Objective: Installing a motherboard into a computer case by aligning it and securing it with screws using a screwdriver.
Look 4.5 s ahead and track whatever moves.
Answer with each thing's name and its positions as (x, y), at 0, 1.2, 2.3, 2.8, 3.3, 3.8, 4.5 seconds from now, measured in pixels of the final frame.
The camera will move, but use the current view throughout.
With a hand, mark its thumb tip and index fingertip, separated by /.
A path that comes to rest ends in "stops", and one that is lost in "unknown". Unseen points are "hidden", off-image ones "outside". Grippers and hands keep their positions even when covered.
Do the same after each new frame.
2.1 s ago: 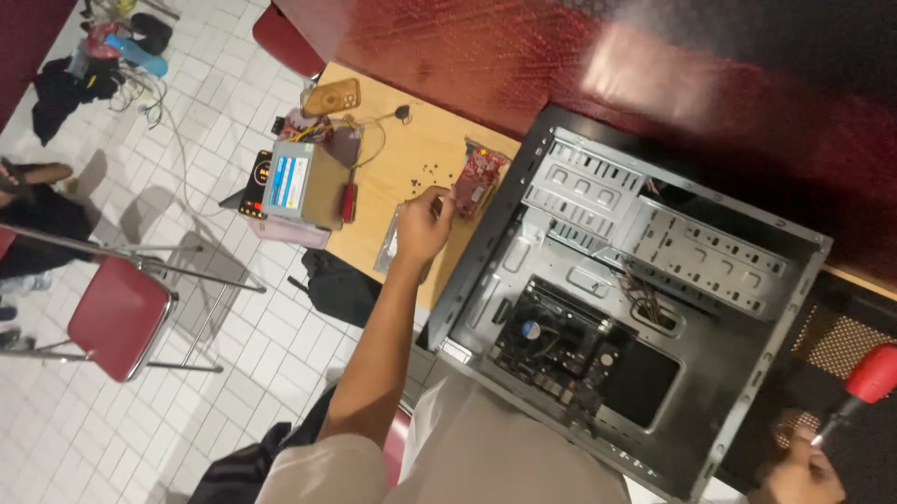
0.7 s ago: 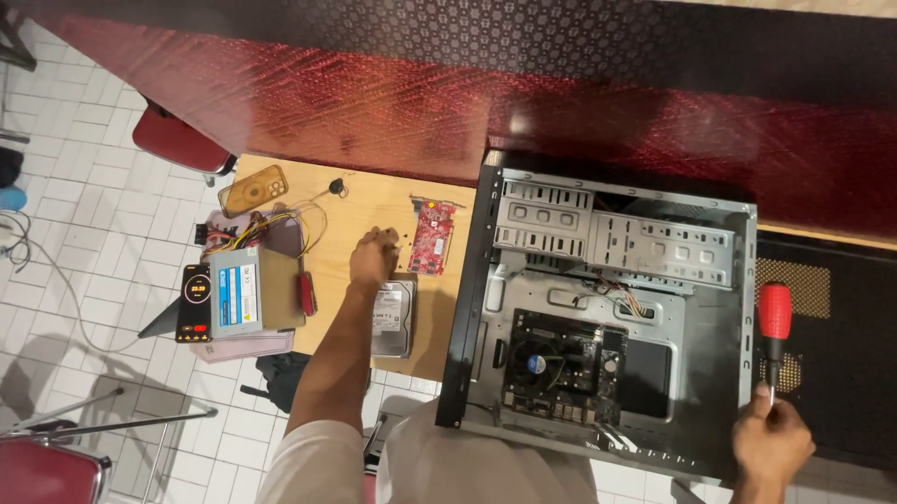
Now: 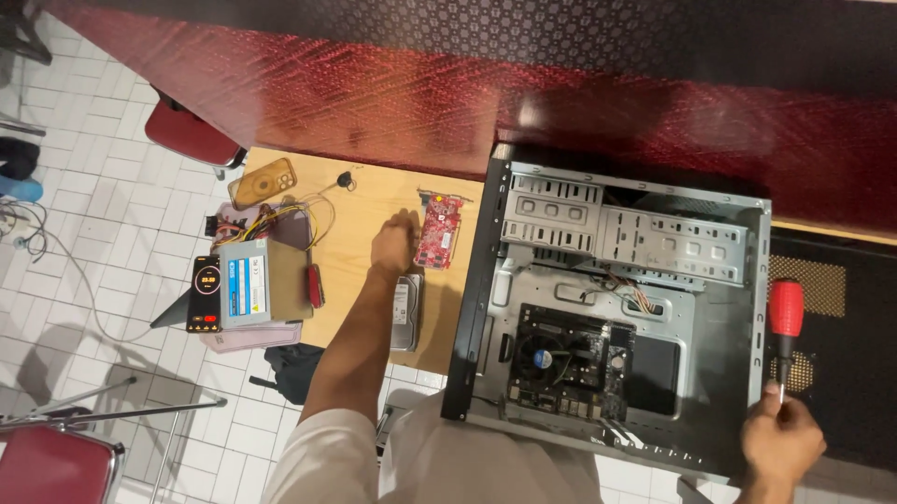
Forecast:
red-handled screwdriver: (783, 340) (686, 379) (707, 374) (717, 319) (762, 387) (728, 371) (718, 362)
small dark screw: hidden (533, 327) (558, 321) (569, 307) hidden hidden hidden
left hand: (405, 242)/(408, 230) (521, 324)/(526, 326) (549, 315)/(557, 320) (566, 303)/(575, 308) (596, 301)/(598, 297) (599, 352)/(597, 317) (610, 303)/(621, 279)
right hand: (774, 387)/(764, 406) (624, 354)/(597, 352) (630, 333)/(602, 347) (646, 303)/(625, 308) (689, 344)/(668, 348) (675, 337)/(658, 356) (668, 338)/(656, 347)

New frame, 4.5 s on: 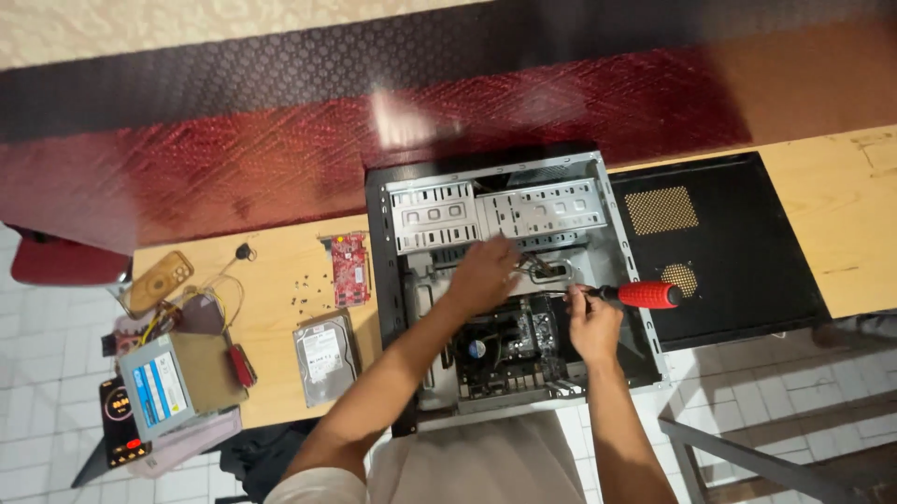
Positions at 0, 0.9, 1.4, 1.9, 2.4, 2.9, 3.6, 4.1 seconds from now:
red-handled screwdriver: (617, 294) (608, 277) (598, 276) (596, 279) (594, 279) (586, 278) (584, 265) (572, 273)
left hand: (517, 278)/(518, 254) (487, 245)/(464, 208) (517, 323)/(510, 292) (515, 325)/(504, 296) (515, 325)/(505, 298) (517, 332)/(507, 301) (531, 326)/(524, 290) (578, 282)/(574, 270)
right hand: (573, 289)/(568, 301) (572, 279)/(568, 291) (564, 284)/(564, 298) (565, 290)/(567, 302) (561, 292)/(566, 308) (562, 282)/(568, 297) (557, 281)/(555, 282) (564, 302)/(563, 296)

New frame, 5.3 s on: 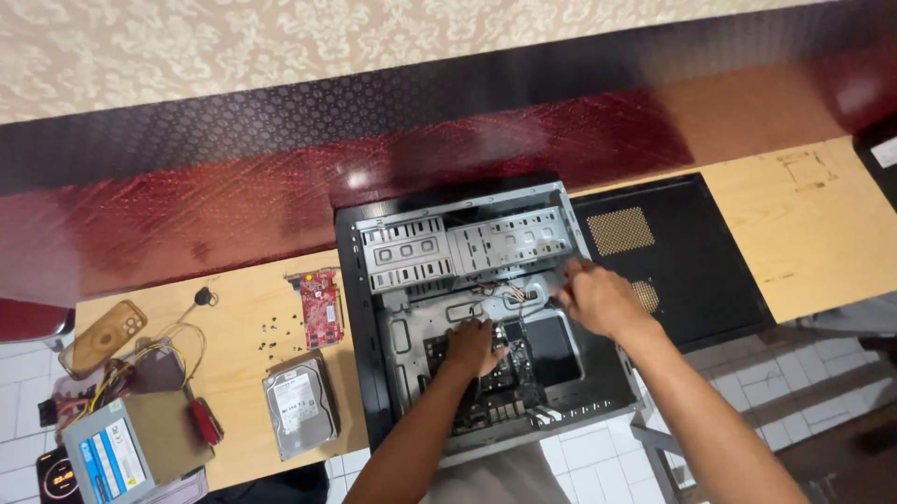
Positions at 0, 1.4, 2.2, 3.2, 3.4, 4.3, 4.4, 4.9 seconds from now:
right hand: (563, 298)/(570, 281) (572, 314)/(577, 293) (557, 301)/(569, 298) (560, 309)/(563, 286) (562, 299)/(569, 277) (549, 278)/(566, 275) (545, 275)/(543, 270) (541, 274)/(540, 282)

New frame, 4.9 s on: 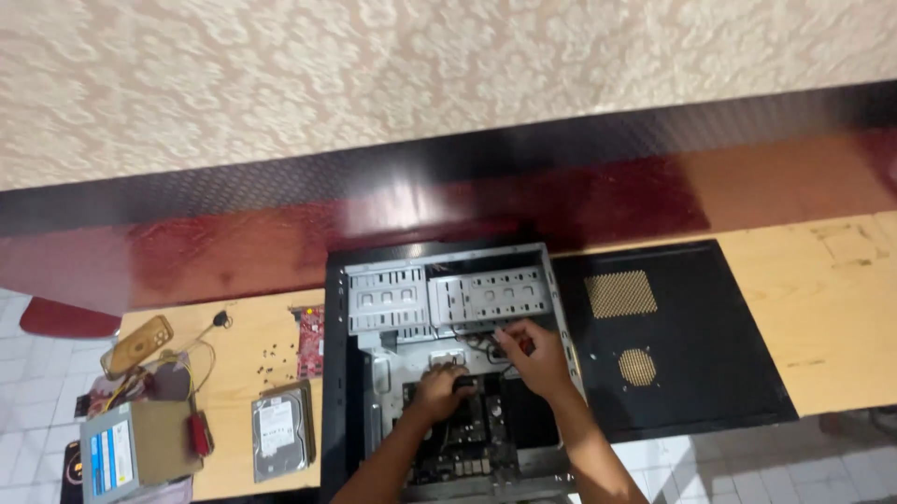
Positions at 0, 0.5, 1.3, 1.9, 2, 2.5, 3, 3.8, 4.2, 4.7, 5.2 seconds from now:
red-handled screwdriver: (513, 346) (542, 350) (547, 366) (543, 369) (543, 370) (529, 368) (525, 364) (522, 379) (513, 380) (515, 375) (518, 382)
left hand: (476, 387)/(467, 371) (479, 389)/(473, 379) (485, 389)/(475, 375) (485, 388)/(472, 370) (482, 382)/(470, 377) (478, 368)/(470, 357) (266, 363)/(278, 357) (279, 347)/(281, 354) (273, 354)/(282, 360) (293, 339)/(299, 345) (365, 347)/(372, 343)
right hand: (500, 335)/(502, 342) (528, 336)/(528, 341) (534, 362)/(535, 366) (547, 368)/(543, 355) (550, 364)/(544, 351) (533, 374)/(537, 348) (525, 367)/(539, 352) (524, 392)/(536, 375) (516, 395)/(526, 379) (515, 384)/(532, 377) (517, 391)/(532, 380)

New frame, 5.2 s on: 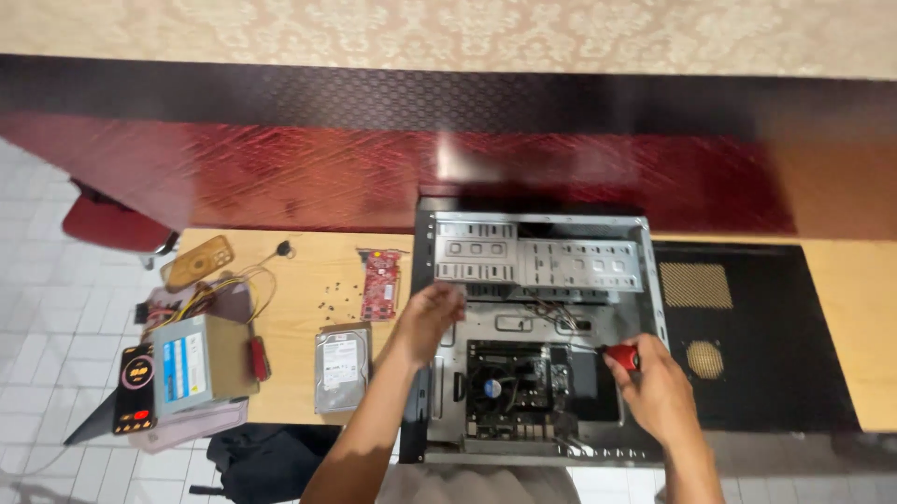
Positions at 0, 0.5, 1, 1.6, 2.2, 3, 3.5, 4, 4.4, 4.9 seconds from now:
red-handled screwdriver: (612, 354) (615, 341) (611, 343) (615, 348) (624, 340) (623, 333) (628, 343) (623, 349) stops
left hand: (455, 296)/(461, 293) (539, 320)/(537, 333) (550, 362)/(534, 364) (559, 373)/(532, 372) (549, 373)/(540, 374) (544, 371)/(547, 369) (547, 364)/(535, 361) (543, 359)/(541, 360) (544, 352)/(543, 351) (552, 364)/(550, 366)
right hand: (613, 362)/(628, 354) (627, 361)/(637, 340) (628, 361)/(631, 343) (625, 358)/(632, 347) (626, 340)/(644, 330) (624, 332)/(645, 326) (634, 344)/(654, 342) (629, 360)/(651, 349) (621, 344)/(647, 348) (621, 348)/(650, 359)

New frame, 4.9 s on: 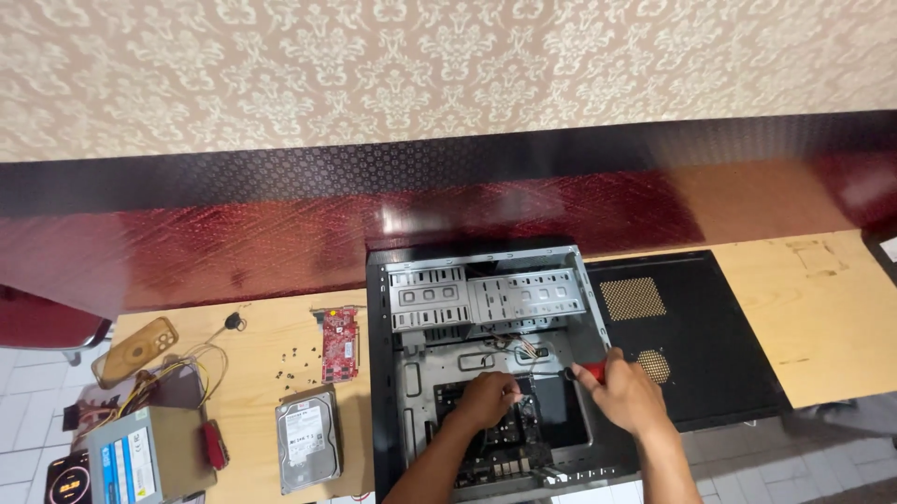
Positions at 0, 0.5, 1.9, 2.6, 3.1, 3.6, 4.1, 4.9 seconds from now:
red-handled screwdriver: (579, 372) (577, 375) (589, 386) (602, 398) (606, 379) (610, 380) (593, 360) (570, 367)
left hand: (519, 395)/(517, 397) (520, 403)/(516, 407) (523, 373)/(522, 369) (577, 308)/(580, 315) (572, 308)/(578, 313) (541, 306)/(544, 314) (353, 355)/(350, 345) (299, 347)/(307, 344)
right hand: (576, 369)/(603, 375) (581, 373)/(597, 371) (591, 382)/(609, 380) (598, 394)/(613, 393) (607, 374)/(618, 377) (615, 375)/(626, 376) (598, 350)/(615, 354) (565, 357)/(587, 364)

